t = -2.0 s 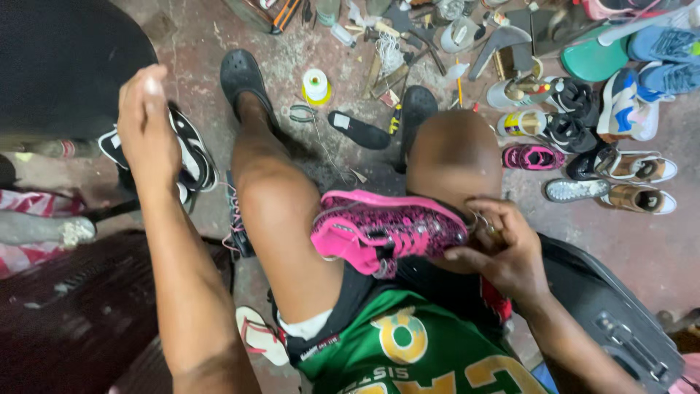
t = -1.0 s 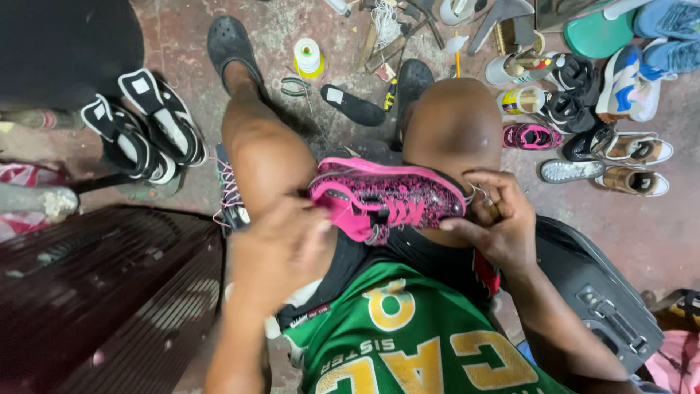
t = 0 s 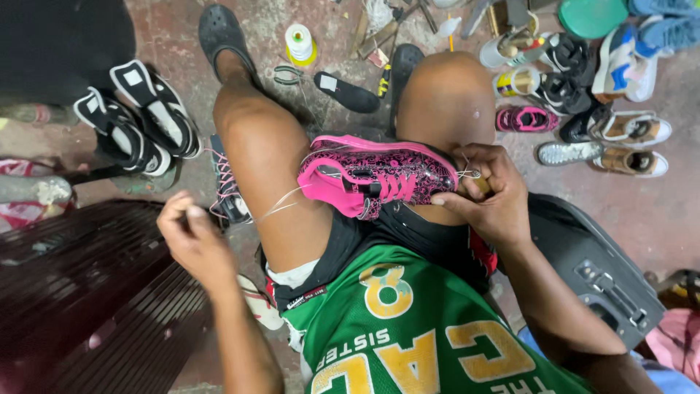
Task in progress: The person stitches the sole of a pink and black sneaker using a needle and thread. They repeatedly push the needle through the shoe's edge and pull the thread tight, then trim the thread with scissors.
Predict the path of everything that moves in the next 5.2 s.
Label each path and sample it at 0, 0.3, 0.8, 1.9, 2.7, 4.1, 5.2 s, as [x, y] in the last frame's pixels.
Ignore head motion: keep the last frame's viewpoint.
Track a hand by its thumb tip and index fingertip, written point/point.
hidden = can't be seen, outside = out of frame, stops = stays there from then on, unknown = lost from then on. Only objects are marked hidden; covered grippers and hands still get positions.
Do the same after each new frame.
pink and black sneaker: [378, 175] [376, 172] [378, 173] [394, 173] [381, 168] [398, 171] [385, 160]
brass-handled stitching awl: [474, 187] [474, 185] [478, 179] [498, 178] [471, 171] [523, 202] hidden
white stitching thread: [280, 204] [273, 213] [277, 205] [261, 210] [263, 192] [299, 209] [299, 209]
left hand: [193, 209]/[197, 205] [338, 192]/[331, 180] [233, 198]/[226, 200] [342, 190]/[318, 222] [346, 196]/[318, 209] [427, 198]/[415, 182] [434, 193]/[414, 168]
right hand: [434, 200]/[463, 156] [431, 200]/[460, 159] [435, 200]/[459, 153] [474, 202]/[482, 143] [444, 162]/[453, 172] [507, 195]/[492, 180] [460, 177]/[456, 166]

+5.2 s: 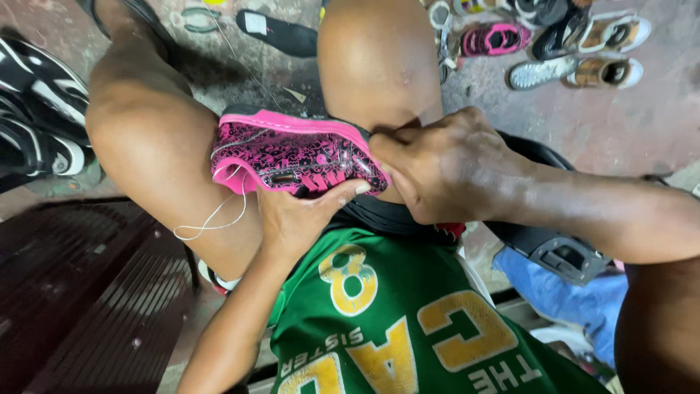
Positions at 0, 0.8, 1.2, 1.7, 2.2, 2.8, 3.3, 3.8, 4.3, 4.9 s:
pink and black sneaker: [299, 155] [224, 194] [200, 236] [270, 209] [295, 195] [304, 171] [300, 170] [300, 173] [308, 173] [334, 182]
brass-handled stitching awl: hidden [432, 144] [432, 144] [432, 144] [432, 144] [421, 155] [428, 149] [434, 143] [440, 137] [471, 139]
white stitching thread: [213, 222] [177, 234] [251, 225] [276, 213] [284, 219] [194, 239] [186, 242] [191, 238] [207, 238] [237, 230]
left hand: [365, 186]/[337, 159] [242, 234]/[210, 217] [180, 276]/[188, 267] [246, 247]/[226, 228] [251, 253]/[256, 247] [298, 194]/[289, 201] [288, 201]/[289, 195] [287, 198]/[296, 188] [297, 192]/[306, 180] [429, 184]/[418, 160]
right hand: [392, 165]/[387, 151] [275, 224]/[236, 210] [318, 235]/[284, 242] [346, 239]/[316, 235] [366, 234]/[332, 233] [421, 174]/[416, 155] [435, 180]/[401, 145] [427, 185]/[409, 161] [414, 164]/[463, 127] [437, 160]/[491, 139]

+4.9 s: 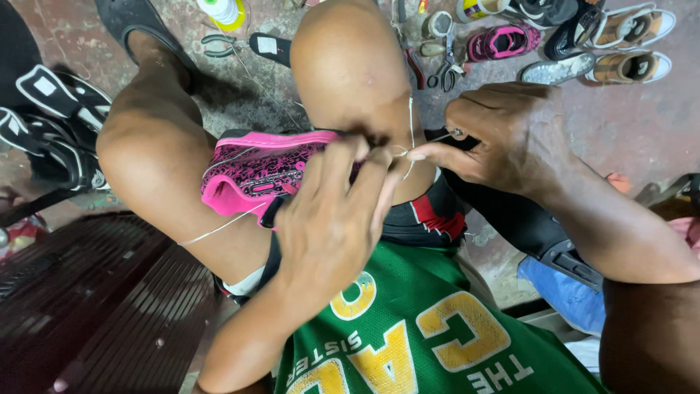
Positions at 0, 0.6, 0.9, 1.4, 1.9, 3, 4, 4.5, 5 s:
pink and black sneaker: [276, 170] [278, 173] [278, 173] [278, 173] [278, 173] [270, 179] [252, 172] [254, 179] [297, 164]
brass-handled stitching awl: [451, 135] [445, 174] [446, 170] [451, 158] [456, 143] [439, 154] [374, 160] [367, 137] [472, 162]
white stitching thread: [221, 227] [219, 227] [216, 228] [214, 228] [412, 150] [406, 146] [176, 230] [369, 132] [194, 221]
left hand: [395, 177]/[381, 153] [380, 173]/[381, 123] [406, 194]/[386, 109] [414, 193]/[358, 88] [244, 223]/[239, 215] [246, 206]/[236, 204] [240, 209]/[216, 235] [227, 215]/[214, 215] [330, 192]/[319, 172]
right hand: [414, 156]/[466, 133] [418, 188]/[425, 180] [411, 184]/[414, 171] [460, 132]/[453, 135] [452, 165]/[436, 122] [418, 197]/[397, 106] [343, 147]/[359, 160] [368, 114]/[377, 133] [436, 149]/[424, 134]

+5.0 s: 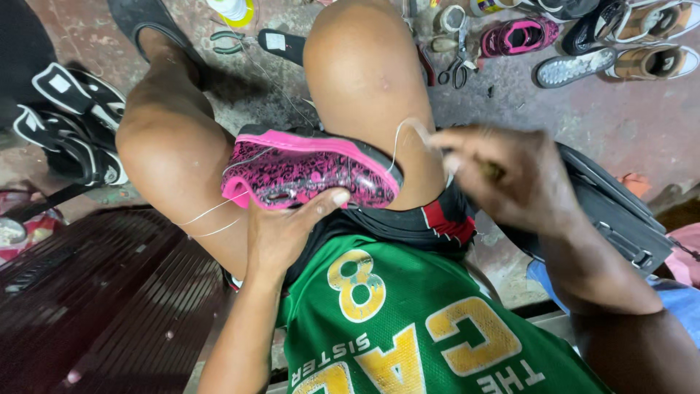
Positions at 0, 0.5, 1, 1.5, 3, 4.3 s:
pink and black sneaker: [312, 171] [309, 175] [291, 179] [280, 177] [245, 202] [325, 224]
brass-handled stitching awl: [488, 169] [456, 196] [423, 188] [393, 179] [380, 178] [406, 227]
white stitching thread: [208, 221] [211, 221] [211, 221] [211, 221] [258, 237] [214, 243]
left hand: [343, 196]/[332, 176] [343, 208]/[333, 189] [353, 219]/[331, 191] [344, 212]/[324, 190] [186, 270]/[195, 259] [326, 250]/[334, 243]
right hand: [451, 155]/[439, 139] [435, 192]/[406, 178] [414, 202]/[397, 188] [377, 188]/[381, 179] [307, 262]/[276, 249] [421, 238]/[411, 228]

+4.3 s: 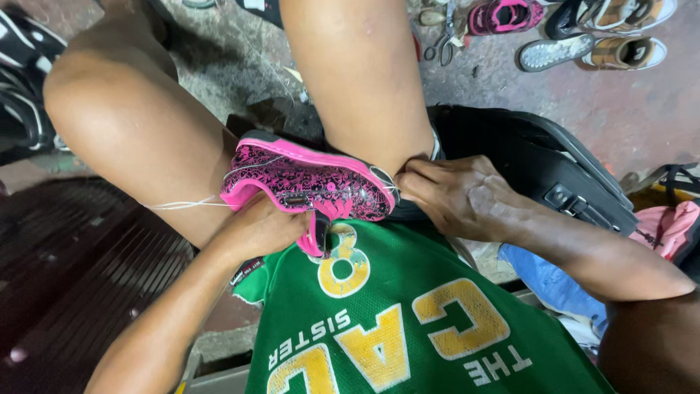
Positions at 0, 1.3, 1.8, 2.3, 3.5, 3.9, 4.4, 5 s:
pink and black sneaker: [311, 184] [307, 180] [296, 171] [282, 175] [282, 175] [309, 184] stops
brass-handled stitching awl: [399, 184] [455, 168] [462, 180] [434, 194] hidden hidden [410, 193] [411, 192]
white stitching thread: [186, 204] [192, 197] [203, 192] [196, 195] [190, 195] [190, 192] [183, 190] [168, 219]
left hand: [312, 212]/[319, 205] [313, 224]/[303, 212] [379, 187]/[380, 169] [368, 197]/[375, 146] [407, 226]/[376, 123] [249, 214]/[251, 195] [153, 224]/[134, 237] [30, 265]/[39, 279]
right hand: [413, 197]/[404, 186] [417, 188]/[474, 168] [433, 210]/[440, 196] [419, 205]/[416, 197] [426, 219]/[416, 205] [419, 225]/[422, 166] [372, 222]/[390, 168] [375, 222]/[391, 170]

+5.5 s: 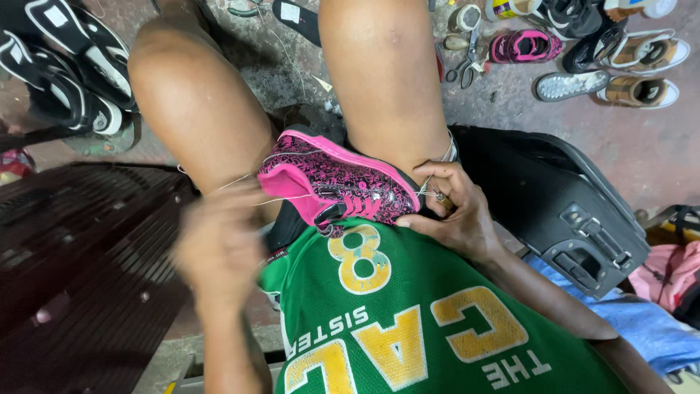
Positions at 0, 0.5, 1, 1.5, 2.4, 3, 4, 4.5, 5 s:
brass-handled stitching awl: [440, 197] [457, 195] [477, 192] [428, 185] [445, 198] [429, 203] [451, 192] [459, 190] [467, 188]
white stitching thread: [273, 199] [230, 194] [236, 183] [228, 183] [249, 183] [249, 183] [253, 215] [304, 208] [240, 174]
left hand: [247, 214]/[241, 196] [307, 196]/[294, 199] [319, 207]/[319, 194] [319, 218]/[295, 220] [378, 212]/[368, 201] [384, 227]/[366, 199] [210, 220]/[198, 232] [285, 218]/[277, 215] [310, 202]/[315, 199]
right hand: [402, 223]/[419, 174] [463, 249]/[453, 160] [446, 196]/[453, 192] [410, 186]/[423, 201] [454, 209]/[431, 191] [457, 216]/[436, 200] [450, 202]/[447, 191] [385, 205]/[370, 181] [372, 258]/[362, 248]

